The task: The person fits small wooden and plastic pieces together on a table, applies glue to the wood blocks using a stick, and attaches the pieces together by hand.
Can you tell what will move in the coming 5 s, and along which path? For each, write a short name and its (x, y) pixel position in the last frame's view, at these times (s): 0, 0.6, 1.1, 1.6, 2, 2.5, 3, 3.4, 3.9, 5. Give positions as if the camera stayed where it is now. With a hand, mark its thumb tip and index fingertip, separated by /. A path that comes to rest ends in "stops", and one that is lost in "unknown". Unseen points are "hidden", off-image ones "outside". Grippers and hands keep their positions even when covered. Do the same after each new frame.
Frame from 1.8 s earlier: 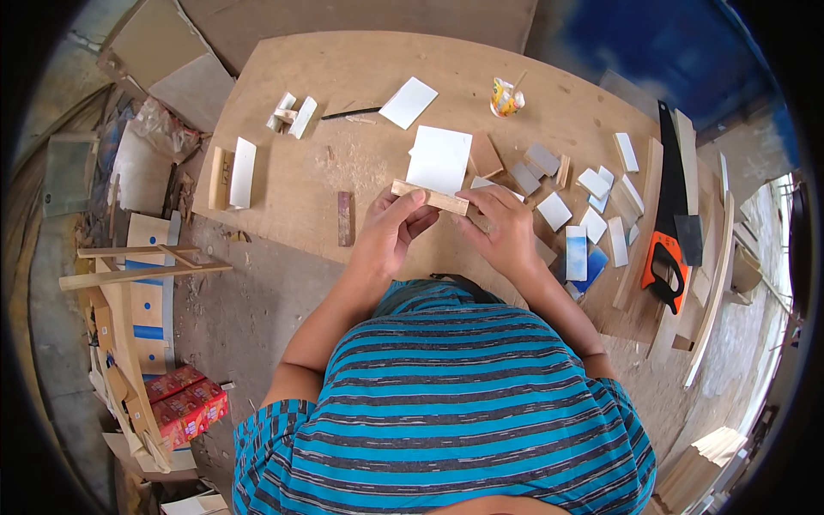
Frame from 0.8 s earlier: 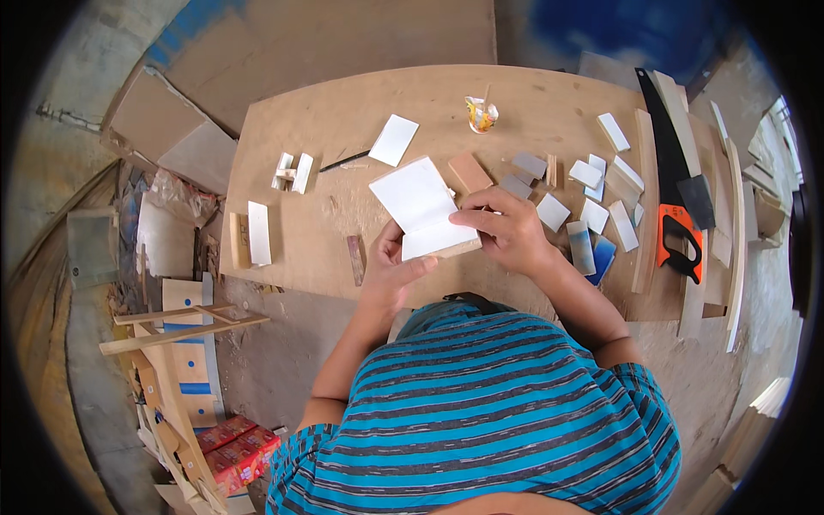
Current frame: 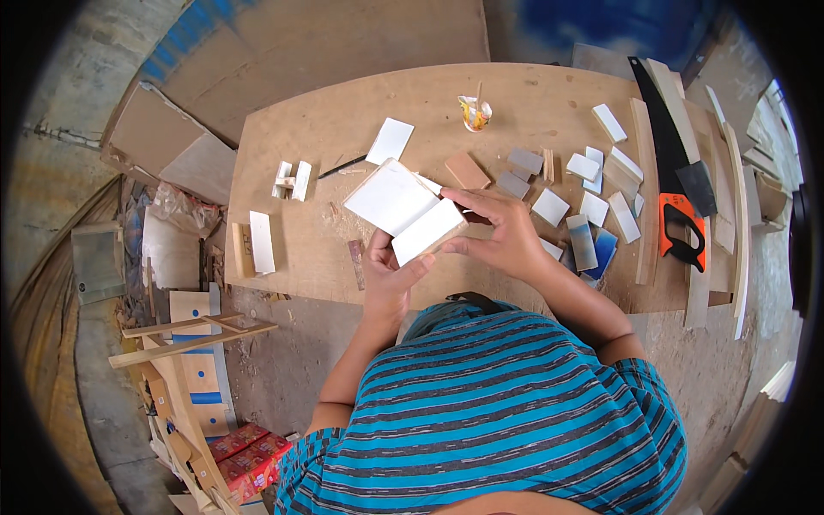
large white-faced wooden panel: (390, 198) (406, 193) (400, 193) (390, 194) (411, 204) (405, 215) (415, 225) (418, 214) (417, 223) (433, 228)
small white-faced wood block: (429, 233) (424, 221) (431, 221) (428, 227) (435, 232) (439, 244) (448, 249) (441, 238) (439, 241) (401, 222)
left hand: (432, 257)/(408, 214) (400, 230)/(423, 216) (417, 241)/(420, 210) (426, 248)/(413, 213) (421, 243)/(427, 223) (443, 266)/(421, 226) (453, 273)/(424, 231) (433, 249)/(433, 230) (426, 247)/(435, 244) (428, 261)/(392, 194)
right hand: (446, 251)/(446, 189) (453, 215)/(444, 186) (455, 208)/(445, 183) (460, 226)/(445, 193) (450, 225)/(445, 210) (463, 247)/(445, 207) (473, 260)/(454, 206) (452, 234)/(451, 222) (446, 231)/(454, 235) (488, 85)/(497, 72)

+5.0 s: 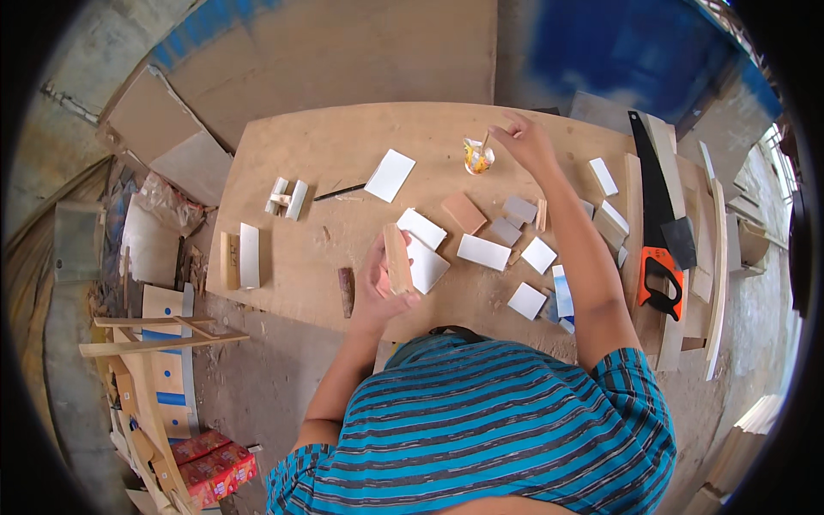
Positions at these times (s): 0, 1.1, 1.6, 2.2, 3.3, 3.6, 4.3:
small white-faced wood block: (397, 259) (476, 191) (474, 194) (473, 192) (449, 199) (444, 194) (416, 199)
thin wooden glue stick: (485, 143) (489, 143) (499, 138) (498, 138) (488, 167) (470, 180) (506, 151)
left hand: (421, 299)/(390, 229) (468, 219)/(470, 164) (474, 226)/(469, 164) (472, 223)/(470, 163) (474, 242)/(431, 165) (473, 234)/(422, 167) (446, 231)/(393, 174)
right hand: (493, 131)/(503, 118) (483, 140)/(483, 140) (497, 134)/(494, 133) (502, 132)/(500, 134) (540, 166)/(522, 163) (503, 207)/(501, 194) (539, 160)/(533, 158)

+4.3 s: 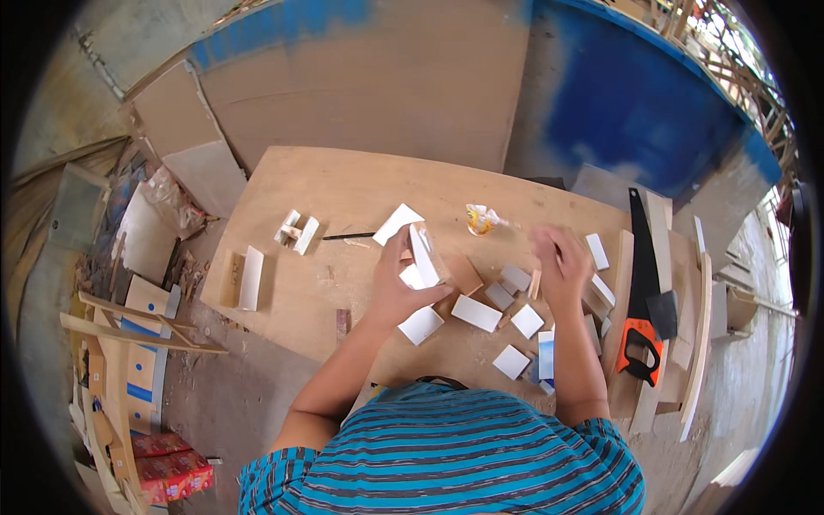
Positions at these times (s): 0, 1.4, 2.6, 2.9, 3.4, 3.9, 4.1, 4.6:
small white-faced wood block: (425, 255) (471, 270) (469, 271) (464, 268) (449, 255) (455, 276) stops
thin wooden glue stick: (516, 228) (491, 224) (513, 245) (502, 249) (491, 282) (502, 273) (506, 257) (500, 261)
left hand: (448, 289)/(406, 228) (469, 299)/(472, 239) (475, 312)/(466, 239) (469, 312)/(465, 238) (465, 296)/(443, 228) (466, 321)/(446, 232) (466, 331)/(454, 239) (468, 330)/(454, 240)
right hand: (543, 235)/(537, 233) (494, 219)/(494, 218) (552, 241)/(536, 239) (545, 257)/(531, 253) (532, 307)/(521, 300) (551, 262)/(533, 262) (552, 253)/(533, 251) (548, 259)/(531, 254)

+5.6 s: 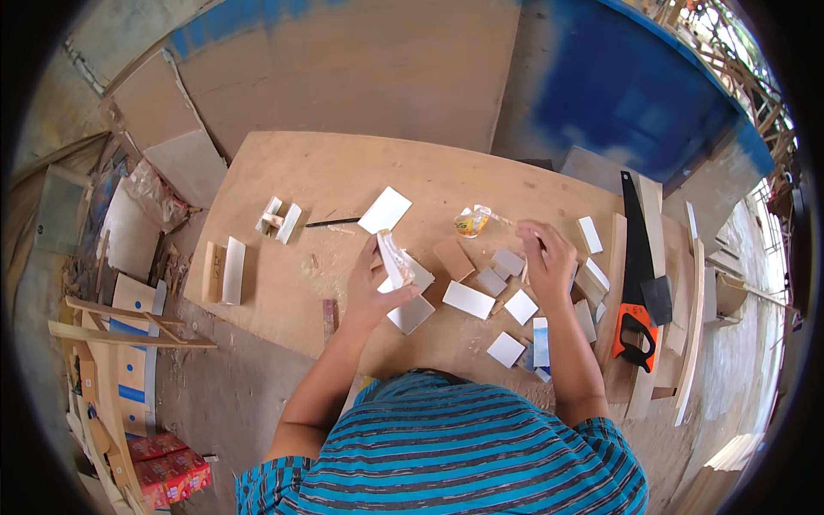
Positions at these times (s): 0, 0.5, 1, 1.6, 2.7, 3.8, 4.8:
large white-faced wooden panel: (412, 312) (412, 312) (412, 312) (404, 306) (456, 354) (429, 374) (399, 345)
small white-faced wood block: (394, 260) (360, 299) (409, 319) (449, 298) (551, 276) (517, 341) (430, 338)
thin wooden glue stick: (503, 220) (488, 205) stops
left hand: (419, 289)/(382, 233) (380, 328)/(343, 276) (428, 365)/(392, 278) (405, 333)/(383, 277) (467, 360)/(460, 310) (412, 367)/(425, 327) (387, 273)/(440, 267)
right hand: (525, 233)/(523, 229) (489, 197)/(495, 188) (422, 316)/(405, 317) (455, 314)/(453, 297) (552, 294)/(553, 276) (519, 355)/(517, 332) (445, 359)/(453, 329)

